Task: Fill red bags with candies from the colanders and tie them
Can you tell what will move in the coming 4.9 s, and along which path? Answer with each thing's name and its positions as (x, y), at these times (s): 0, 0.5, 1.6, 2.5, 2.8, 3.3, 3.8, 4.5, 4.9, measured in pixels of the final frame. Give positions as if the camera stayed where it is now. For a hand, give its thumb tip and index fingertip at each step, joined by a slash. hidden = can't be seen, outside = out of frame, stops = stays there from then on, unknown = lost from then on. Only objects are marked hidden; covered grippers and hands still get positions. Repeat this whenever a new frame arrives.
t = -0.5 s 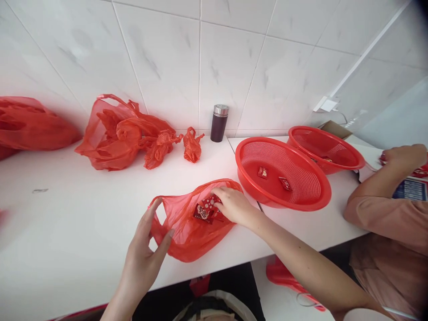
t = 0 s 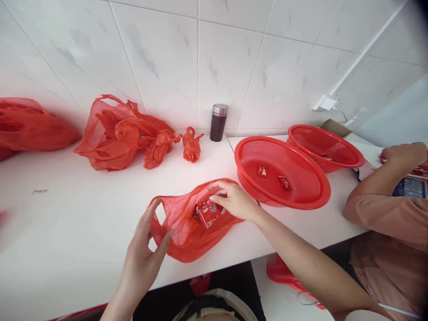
red plastic bag with handles: (194, 223) (196, 222) (199, 226) (198, 231) (197, 228) (188, 231) (196, 222) (198, 229) (178, 223)
pair of small red wrapped candies: (273, 177) (273, 176) (215, 194) (175, 231) (175, 231) (175, 231) (175, 231) (175, 231) hidden
bunch of red patterned candy packets: (207, 212) (205, 221) (205, 221) (205, 221) (205, 221) (205, 221) (205, 221) (205, 221) hidden
left hand: (171, 229)/(158, 201) (169, 230)/(156, 201) (173, 227)/(158, 199) (159, 234)/(158, 231) (146, 225)/(153, 211) (161, 231)/(159, 237) (141, 210)/(145, 191) (124, 205)/(136, 198) (66, 175)/(85, 178)
right hand: (210, 198)/(207, 194) (267, 167)/(269, 155) (211, 191)/(209, 195) (251, 224)/(239, 211) (253, 220)/(246, 220) (208, 218)/(212, 207) (245, 223)/(240, 214) (264, 223)/(252, 225) (238, 164)/(238, 174)

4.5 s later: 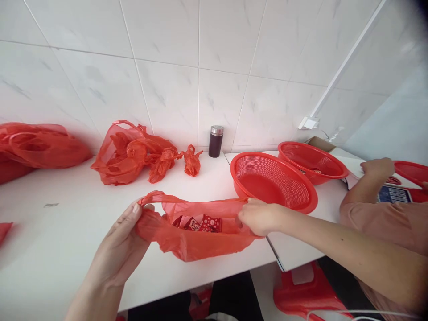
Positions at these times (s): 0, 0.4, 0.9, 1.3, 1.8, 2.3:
red plastic bag with handles: (199, 232) (184, 220) (170, 196) (175, 196) (186, 212) (174, 213)
left hand: (142, 206)/(149, 203) (103, 182)/(115, 185) (92, 149)/(99, 148) (128, 143)/(131, 141) (188, 184)/(190, 172) (174, 167)/(176, 179)
right hand: (258, 228)/(248, 232) (229, 173)/(231, 181) (227, 143)/(227, 141) (221, 139)/(221, 137) (157, 163)/(154, 164) (182, 170)/(182, 168)

